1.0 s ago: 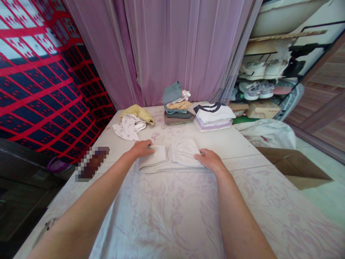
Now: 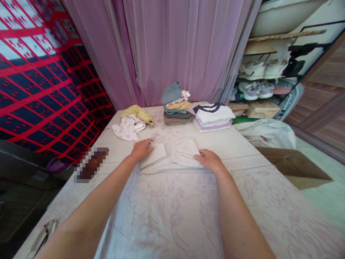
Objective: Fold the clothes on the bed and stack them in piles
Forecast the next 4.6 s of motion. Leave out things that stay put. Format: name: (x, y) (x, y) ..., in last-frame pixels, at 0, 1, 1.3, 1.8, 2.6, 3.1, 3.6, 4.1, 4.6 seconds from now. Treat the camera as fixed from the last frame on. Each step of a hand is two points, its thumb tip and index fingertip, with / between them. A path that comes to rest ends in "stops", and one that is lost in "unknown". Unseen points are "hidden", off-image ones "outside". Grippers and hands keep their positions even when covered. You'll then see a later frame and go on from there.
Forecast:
white ribbed pants: (170, 157) (170, 156) (170, 157) (171, 150) (167, 153) (177, 153) (159, 150) (162, 156) (161, 156)
left hand: (153, 147)/(153, 142) (145, 153)/(140, 158) (146, 156)/(143, 152) (161, 147)/(160, 139) (148, 128)/(147, 118) (178, 176)/(178, 155) (134, 150)/(129, 146) (133, 167)/(132, 156) (163, 168)/(166, 167)
right hand: (194, 155)/(197, 155) (193, 153)/(198, 149) (196, 159)/(197, 148) (178, 151)/(183, 136) (171, 142)/(173, 144) (193, 148)/(187, 149) (187, 157)/(185, 151) (196, 159)/(191, 154) (177, 167)/(173, 162)

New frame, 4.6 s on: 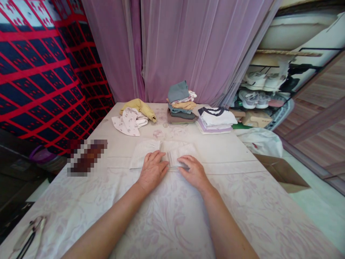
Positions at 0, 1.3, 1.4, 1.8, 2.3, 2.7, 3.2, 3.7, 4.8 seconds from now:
left hand: (167, 167)/(169, 166) (167, 164)/(173, 160) (169, 166)/(173, 160) (174, 165)/(176, 160) (174, 156)/(178, 156) (172, 164)/(176, 162) (172, 164)/(176, 162) (182, 163)/(184, 154) (173, 165)/(177, 157)
right hand: (181, 166)/(176, 161) (188, 161)/(183, 159) (198, 162)/(193, 158) (199, 165)/(194, 161) (202, 165)/(195, 161) (202, 166)/(195, 164) (201, 165)/(194, 163) (206, 155)/(200, 148) (185, 154)/(183, 147)

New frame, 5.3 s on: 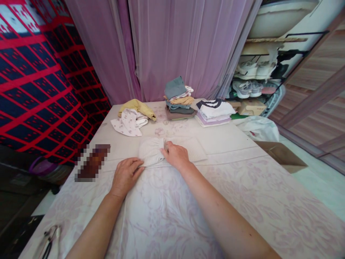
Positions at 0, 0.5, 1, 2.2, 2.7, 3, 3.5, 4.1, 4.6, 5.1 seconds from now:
white ribbed pants: (170, 152) (170, 153) (167, 153) (158, 155) stops
left hand: (143, 168)/(143, 164) (138, 167)/(140, 164) (140, 169)/(137, 158) (111, 167)/(117, 164) (113, 170)/(121, 162) (124, 173)/(134, 169) (129, 171)/(133, 169) (129, 173)/(134, 168) (134, 170)/(137, 168) (109, 162)/(110, 157)
right hand: (161, 149)/(166, 146) (160, 152)/(167, 148) (151, 148)/(154, 146) (141, 168)/(140, 170) (152, 157)/(147, 157) (151, 167)/(151, 169) (161, 165)/(159, 167) (175, 156)/(167, 155) (173, 164)/(171, 166) (153, 170)/(150, 155)

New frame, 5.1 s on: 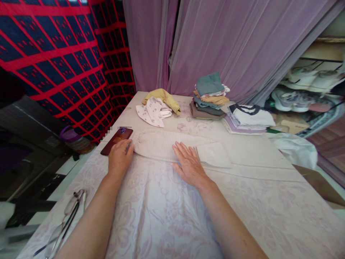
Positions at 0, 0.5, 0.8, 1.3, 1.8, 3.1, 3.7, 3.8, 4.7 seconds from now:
white ribbed pants: (179, 148) (177, 148) (178, 149) (178, 147) (176, 148) (176, 147) (186, 147) (197, 148) (203, 149)
left hand: (133, 145)/(133, 140) (137, 148)/(130, 147) (137, 148)/(131, 145) (136, 146)/(131, 143) (137, 146)/(130, 143) (138, 146)/(130, 142) (166, 131)/(158, 128) (181, 131)/(172, 128) (188, 156)/(186, 144)
right hand: (174, 163)/(173, 148) (159, 172)/(157, 157) (158, 173)/(156, 158) (177, 162)/(173, 153) (201, 158)/(200, 156) (201, 152)/(196, 144) (215, 149)/(208, 146) (213, 146)/(208, 144) (221, 149)/(220, 141)

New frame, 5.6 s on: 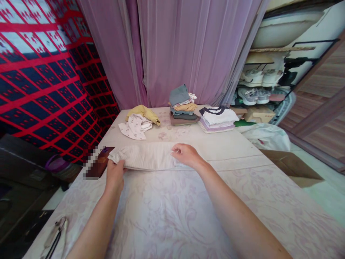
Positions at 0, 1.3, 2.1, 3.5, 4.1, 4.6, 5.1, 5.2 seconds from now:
white ribbed pants: (155, 155) (159, 156) (160, 156) (170, 154) (168, 154) stops
left hand: (125, 159)/(120, 152) (120, 159)/(116, 152) (122, 162)/(113, 159) (206, 140)/(197, 128) (217, 140)/(207, 128) (215, 141)/(214, 131) (209, 143)/(208, 131) (200, 144)/(197, 134)
right hand: (172, 153)/(171, 152) (177, 164)/(174, 160) (186, 161)/(181, 155) (215, 159)/(211, 145) (209, 156)/(212, 146) (217, 141)/(210, 138) (199, 129)/(199, 140) (199, 131)/(198, 143)

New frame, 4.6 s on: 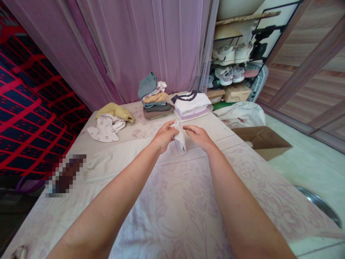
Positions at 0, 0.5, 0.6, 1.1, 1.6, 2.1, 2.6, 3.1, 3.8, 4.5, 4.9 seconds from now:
white ribbed pants: (136, 153) (135, 152) (137, 153) (136, 155) (135, 156) (134, 155) (137, 157) (137, 158) (146, 152) (151, 154) (149, 154)
left hand: (179, 134)/(179, 122) (173, 137)/(174, 124) (166, 140)/(165, 128) (158, 152)/(155, 142) (155, 155)/(154, 142) (148, 158)/(149, 148) (84, 170)/(83, 165) (91, 172)/(85, 175) (131, 155)/(125, 146) (134, 161)/(131, 150) (132, 166)/(128, 155)
right hand: (186, 132)/(181, 129) (169, 122)/(172, 133) (170, 124)/(172, 136) (166, 141)/(162, 135) (165, 147)/(163, 141) (161, 151)/(159, 143) (156, 157)/(154, 149) (116, 187)/(114, 177) (136, 141)/(133, 146) (139, 155)/(141, 142) (129, 141)/(128, 141)

